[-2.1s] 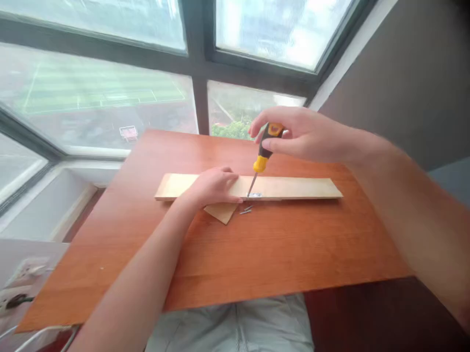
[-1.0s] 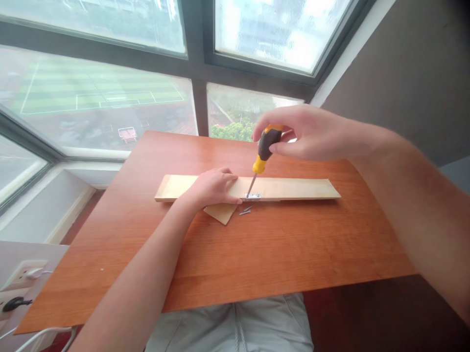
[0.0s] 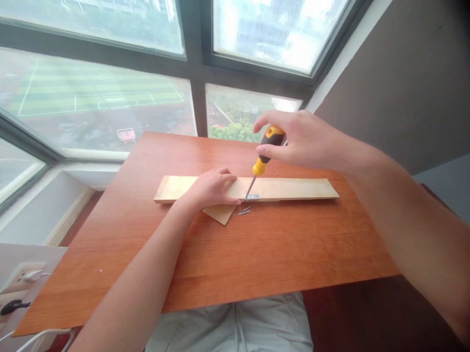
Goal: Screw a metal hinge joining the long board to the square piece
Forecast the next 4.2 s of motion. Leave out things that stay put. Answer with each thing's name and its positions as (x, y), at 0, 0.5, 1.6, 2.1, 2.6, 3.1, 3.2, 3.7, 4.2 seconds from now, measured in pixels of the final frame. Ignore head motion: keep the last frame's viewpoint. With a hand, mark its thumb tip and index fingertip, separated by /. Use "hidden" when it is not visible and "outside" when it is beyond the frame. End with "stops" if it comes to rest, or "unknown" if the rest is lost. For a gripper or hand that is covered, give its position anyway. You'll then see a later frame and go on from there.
yellow and black screwdriver: (262, 161) (265, 150) (310, 179) (292, 173) (262, 176) (266, 186) (267, 187) (258, 226) (257, 224)
long wooden board: (248, 188) (248, 188) (248, 188) (248, 175) (242, 178) (249, 186) stops
square wooden piece: (220, 213) (220, 213) (220, 213) (221, 208) (222, 211) (232, 224) (233, 225) stops
metal hinge: (252, 197) (252, 197) (252, 197) (244, 183) (239, 185) (243, 194) stops
left hand: (241, 203)/(238, 183) (241, 203)/(237, 184) (222, 193)/(213, 193) (221, 217)/(211, 205) (226, 222)/(216, 200) (234, 235)/(221, 210) (235, 235)/(222, 211) (236, 233)/(225, 210) (238, 231)/(228, 208)
right hand: (259, 152)/(256, 138) (268, 135)/(266, 121) (325, 145)/(312, 157) (276, 177)/(278, 170) (256, 191)/(253, 171) (261, 200)/(258, 183) (261, 199)/(258, 182) (256, 241)/(263, 232) (262, 227)/(263, 232)

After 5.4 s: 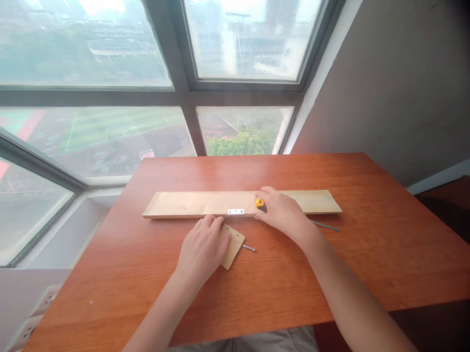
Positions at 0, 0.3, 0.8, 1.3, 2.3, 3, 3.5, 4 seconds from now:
yellow and black screwdriver: (262, 205) (262, 203) (262, 201) (260, 200) (254, 207) (246, 211) stops
left hand: (225, 232)/(224, 225) (226, 232)/(224, 225) (226, 229)/(227, 224) (228, 224)/(228, 214) (231, 224)/(230, 210) (230, 220)/(230, 214) (228, 239)/(226, 226) (230, 259)/(237, 251)
right hand: (258, 214)/(255, 201) (257, 210)/(255, 200) (258, 208)/(255, 198) (254, 205)/(252, 197) (249, 212)/(247, 209) (244, 216)/(244, 209) (248, 214)/(243, 211) (249, 213)/(245, 212)

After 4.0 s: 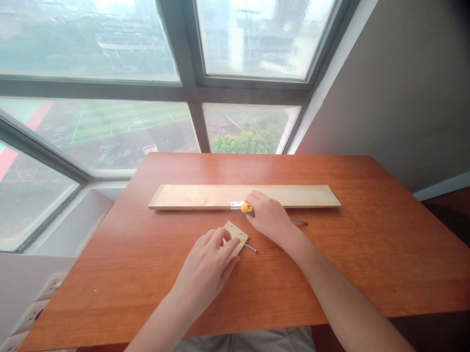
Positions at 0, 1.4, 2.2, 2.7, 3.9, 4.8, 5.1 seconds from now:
square wooden piece: (233, 239) (233, 239) (233, 239) (230, 248) (236, 246) (236, 231) (237, 229)
left hand: (231, 255)/(238, 248) (244, 258)/(251, 258) (223, 238)/(219, 237) (228, 265)/(221, 239) (236, 259)/(236, 227) (238, 250)/(227, 212) (239, 247)/(228, 209)

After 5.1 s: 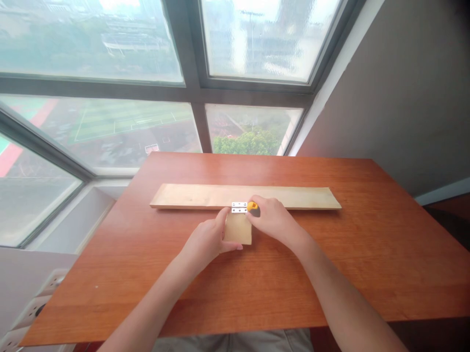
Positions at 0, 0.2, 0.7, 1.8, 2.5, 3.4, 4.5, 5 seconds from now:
yellow and black screwdriver: (254, 209) (254, 209) (259, 205) (271, 237) (271, 240) stops
left hand: (239, 247)/(229, 210) (240, 245)/(229, 210) (238, 240)/(231, 210) (224, 223)/(224, 222) (228, 216)/(233, 209) (229, 203)/(232, 203) (230, 208)/(235, 211) (230, 207)/(236, 210)
right hand: (250, 214)/(249, 212) (250, 216)/(249, 211) (251, 215)/(247, 208) (250, 221)/(248, 207) (250, 218)/(258, 199) stops

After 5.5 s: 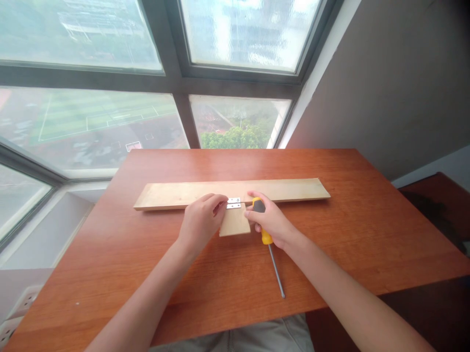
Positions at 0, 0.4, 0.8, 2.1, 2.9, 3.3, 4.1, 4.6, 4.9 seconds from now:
yellow and black screwdriver: (266, 235) (266, 235) (266, 235) (258, 222) (266, 217) (267, 220) (256, 197) (248, 199) (244, 201)
silver screw: hidden hidden hidden hidden (259, 214) (260, 218) (244, 201) (239, 204) (239, 206)
left hand: (223, 204)/(227, 205) (221, 205)/(227, 209) (218, 205)/(220, 206) (230, 214)/(226, 221) stops
right hand: (245, 214)/(248, 193) (245, 213)/(248, 193) (245, 214)/(248, 193) (258, 220)/(248, 211) (263, 214)/(263, 217) (267, 218)/(266, 220) (252, 199)/(246, 202) (247, 202)/(242, 206) (247, 203)/(243, 208)

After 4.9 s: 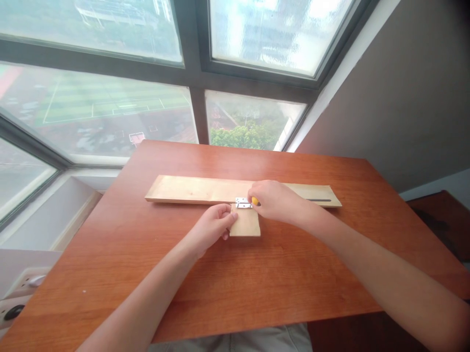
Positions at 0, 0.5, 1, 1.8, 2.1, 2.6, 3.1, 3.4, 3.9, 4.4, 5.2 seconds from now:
yellow and black screwdriver: (256, 201) (255, 202) (257, 198) (287, 161) (275, 163) (265, 167) (264, 167) (263, 169) (264, 169) (267, 166) (261, 167)
right hand: (259, 203)/(254, 208) (256, 204)/(255, 210) (258, 202)/(254, 206) (280, 141)/(276, 116) (275, 139)/(278, 125) (270, 140)/(275, 129) (269, 140)/(273, 131) (267, 142)/(272, 132) (267, 142)/(272, 131) (272, 138)/(276, 127) (262, 144)/(267, 130)

